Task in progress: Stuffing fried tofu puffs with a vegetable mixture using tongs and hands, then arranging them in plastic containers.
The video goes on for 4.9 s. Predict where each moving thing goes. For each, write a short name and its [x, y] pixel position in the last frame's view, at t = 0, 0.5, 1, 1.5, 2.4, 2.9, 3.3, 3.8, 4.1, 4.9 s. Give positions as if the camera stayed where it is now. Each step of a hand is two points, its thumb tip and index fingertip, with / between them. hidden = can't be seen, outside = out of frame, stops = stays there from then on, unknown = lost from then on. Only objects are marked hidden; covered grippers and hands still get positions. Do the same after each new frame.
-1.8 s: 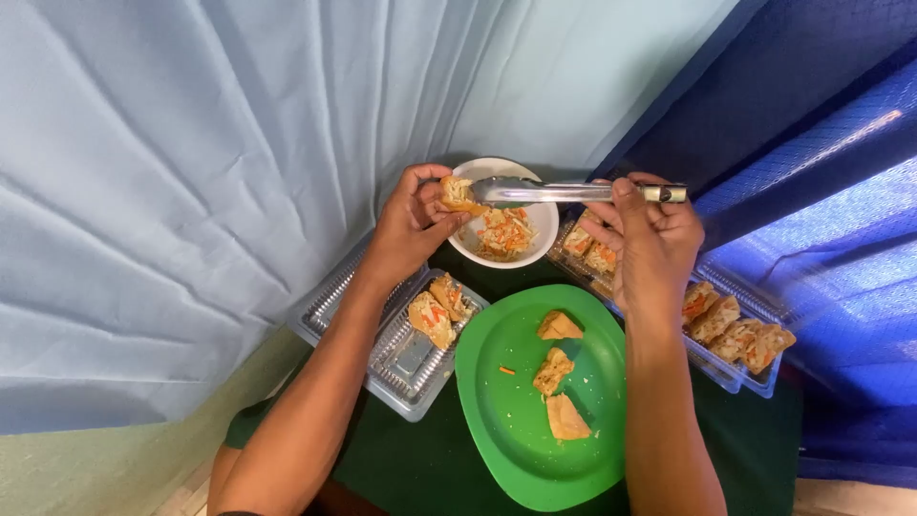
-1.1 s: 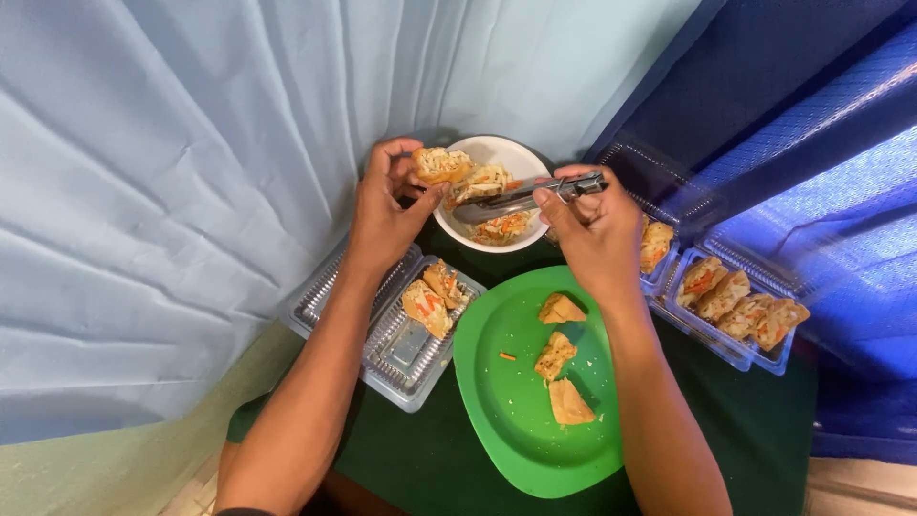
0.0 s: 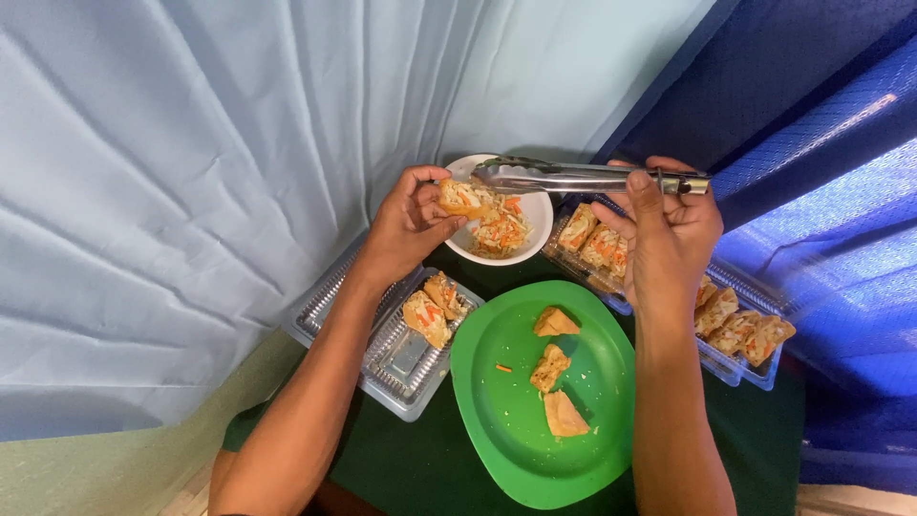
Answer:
metal tongs: [590, 178] [562, 194] [567, 191] [581, 187] [573, 193] [585, 184] [606, 184] [435, 234] [433, 222] [443, 212]
stuffed fried tofu puff: [464, 199] [457, 201] [458, 200] [456, 196] [457, 197] [462, 193] [452, 182] [394, 201] [372, 230] [376, 233]
left hand: [465, 224]/[449, 176] [467, 225]/[450, 175] [466, 224]/[452, 169] [461, 219]/[451, 168] [463, 221]/[459, 173] [462, 216]/[454, 171] [450, 204]/[435, 160] [399, 221]/[379, 179] [378, 253]/[348, 213] [382, 255]/[353, 215]
right hand: [641, 173]/[651, 165] [603, 176]/[607, 178] [608, 177]/[618, 174] [623, 174]/[635, 170] [607, 179]/[620, 177] [634, 172]/[648, 166] [653, 174]/[667, 168] [437, 251]/[445, 221] [429, 238]/[425, 207] [436, 212]/[450, 187]

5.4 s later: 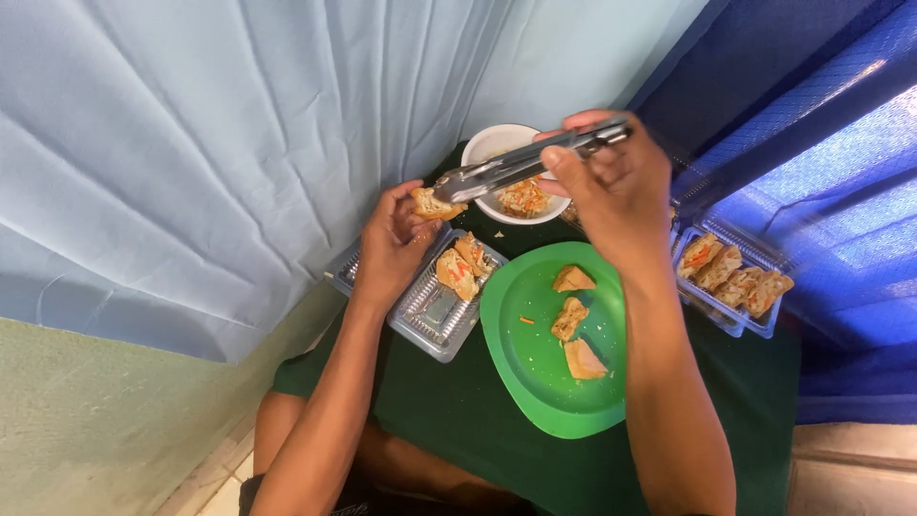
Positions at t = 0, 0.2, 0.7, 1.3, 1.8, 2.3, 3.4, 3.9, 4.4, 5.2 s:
metal tongs: [530, 161] [550, 156] [569, 225] [578, 225] [556, 204] [530, 236] [636, 266] [591, 253] [600, 246] [569, 171]
stuffed fried tofu puff: [437, 204] [439, 204] [447, 206] [445, 206] [446, 220] [363, 263] [488, 267] [488, 265] [496, 260] [488, 134]
left hand: [440, 225]/[423, 184] [441, 226]/[423, 184] [447, 230]/[431, 189] [446, 227]/[431, 186] [452, 243]/[435, 199] [365, 288]/[341, 243] [488, 290]/[478, 244] [497, 289]/[481, 238] [498, 285]/[478, 238] [488, 155]/[468, 116]
right hand: [547, 153]/[571, 131] [569, 149]/[593, 124] [577, 229]/[595, 203] [586, 228]/[602, 204] [586, 201]/[614, 175] [553, 229]/[576, 207] [661, 268]/[688, 248] [647, 238]/[654, 240] [661, 239]/[655, 249] [587, 166]/[616, 152]

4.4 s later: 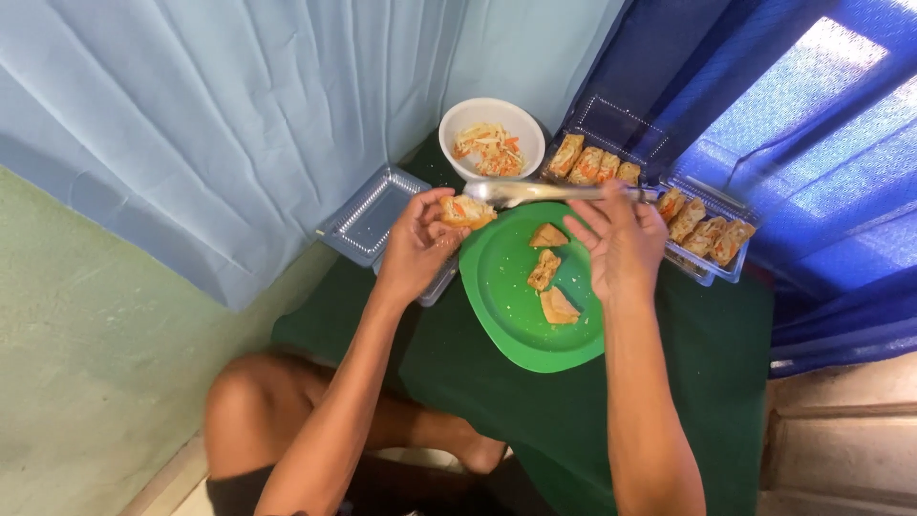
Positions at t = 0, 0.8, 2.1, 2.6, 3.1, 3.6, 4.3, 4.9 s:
metal tongs: [559, 192] [529, 129] [512, 112] [535, 124] [584, 91] [579, 90] [574, 90] [571, 95]
stuffed fried tofu puff: [467, 212] [458, 103] [459, 94] [460, 100] [476, 116] stops
left hand: [469, 234]/[450, 193] [459, 123]/[440, 88] [459, 114]/[444, 79] [459, 121]/[446, 84] [468, 138]/[466, 96] [468, 137]/[465, 93] [475, 134]/[469, 88] [474, 130]/[472, 88]
right hand: [610, 178]/[609, 192] [544, 122]/[570, 108] [524, 107]/[541, 90] [554, 114]/[565, 104] [620, 76]/[632, 75] [623, 81]/[628, 79] [618, 81]/[624, 77] [608, 83]/[620, 76]

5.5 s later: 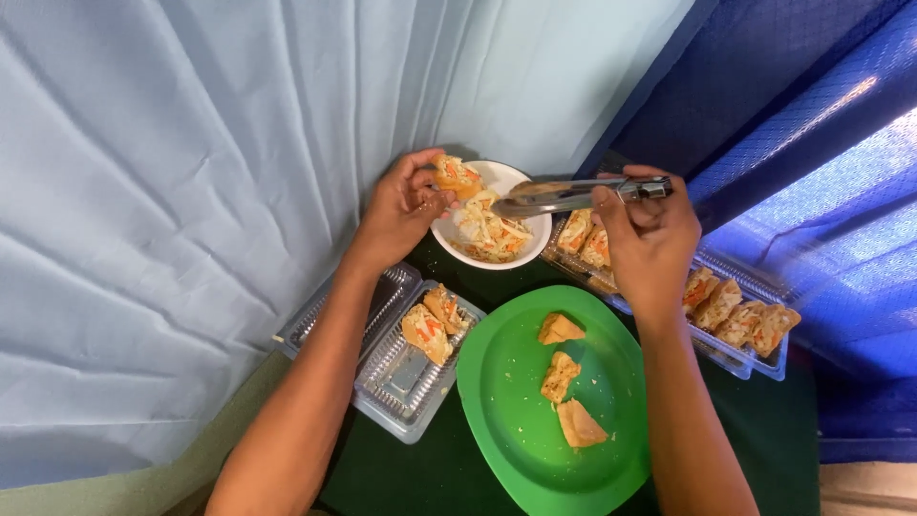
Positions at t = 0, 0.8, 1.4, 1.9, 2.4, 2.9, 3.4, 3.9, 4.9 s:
metal tongs: [580, 195] [537, 180] [571, 196] [584, 194] [556, 205] [638, 177] [613, 177] [578, 194] [612, 187]
stuffed fried tofu puff: [457, 176] [458, 176] [458, 175] [458, 176] [459, 176] [463, 186] [474, 191] stops
left hand: [453, 197]/[443, 150] [457, 196]/[441, 161] [459, 197]/[441, 160] [458, 197]/[442, 159] [459, 198]/[443, 159] [450, 210]/[456, 167] [466, 214]/[467, 174] [477, 226]/[476, 175] [470, 221]/[470, 171]
right hand: [601, 190]/[629, 175] [545, 175]/[569, 156] [582, 191]/[604, 171] [602, 192]/[628, 172] [565, 203]/[583, 184] [679, 167]/[698, 158] [660, 172]/[678, 159] [626, 179]/[627, 180] [669, 173]/[669, 172]

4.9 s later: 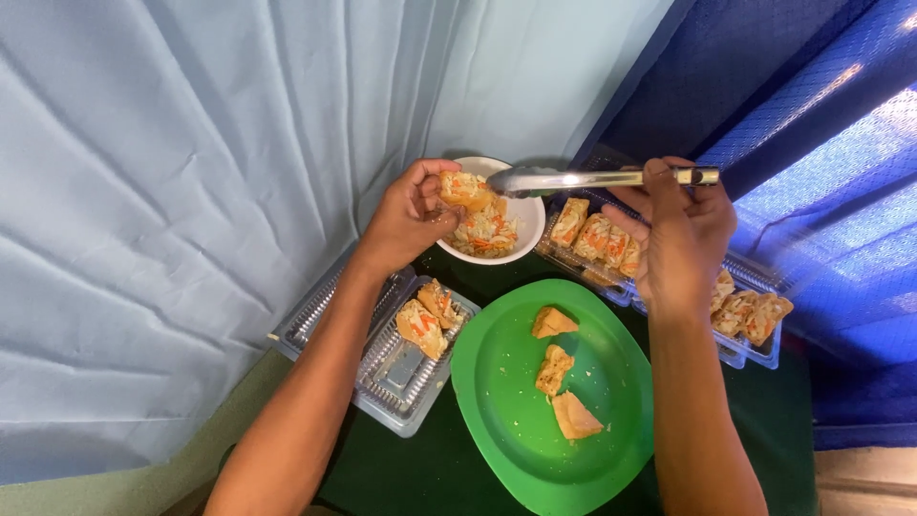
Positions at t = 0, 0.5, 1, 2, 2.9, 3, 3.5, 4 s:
metal tongs: [602, 179] [578, 183] [594, 176] [562, 189] [529, 185] [544, 176] [528, 178] [565, 198]
stuffed fried tofu puff: [466, 191] [473, 196] [473, 194] [448, 170] stops
left hand: [462, 217]/[461, 167] [466, 223]/[465, 172] [464, 222]/[465, 170] [448, 193]/[437, 150] stops
right hand: [657, 164]/[658, 163] [628, 173]/[626, 172] [650, 163]/[656, 155] [584, 188]/[605, 167] [547, 175]/[564, 166] [560, 166]/[583, 148] [541, 167]/[565, 152] [574, 195]/[598, 173]

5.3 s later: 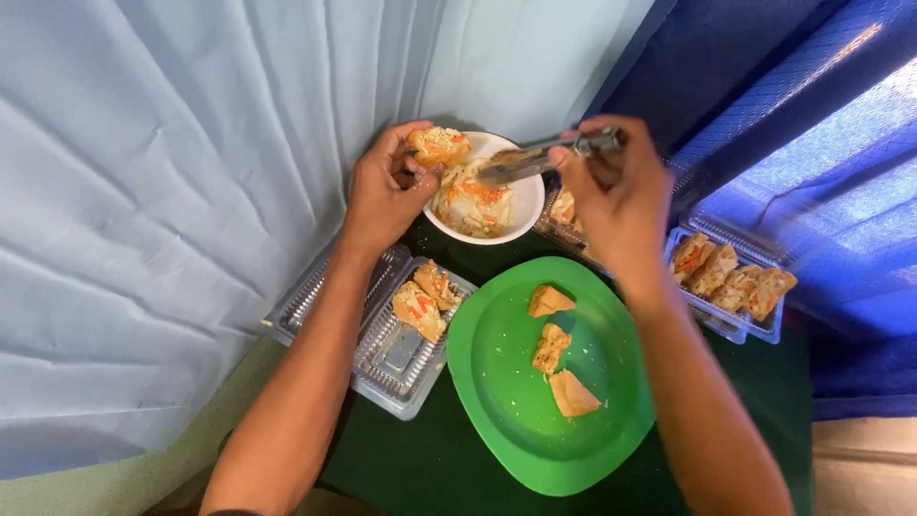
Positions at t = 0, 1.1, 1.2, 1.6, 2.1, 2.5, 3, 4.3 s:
metal tongs: [550, 156] [533, 188] [526, 187] [585, 167] [588, 161] [590, 162] [599, 175] [588, 161]
stuffed fried tofu puff: [437, 146] [438, 146] [436, 146] [438, 150] [462, 172] [464, 171] [440, 149] [462, 171]
left hand: [436, 172]/[426, 130] [436, 171]/[424, 129] [435, 171]/[425, 128] [434, 174]/[425, 129] [459, 199]/[456, 148] [460, 199]/[456, 148] [438, 176]/[426, 127] [460, 202]/[461, 145]
right hand: [557, 155]/[581, 131] [544, 182]/[561, 171] [540, 183]/[558, 169] [620, 161]/[640, 148] [642, 157]/[658, 145] [644, 158]/[660, 148] [638, 167]/[661, 153] [646, 158]/[664, 144]

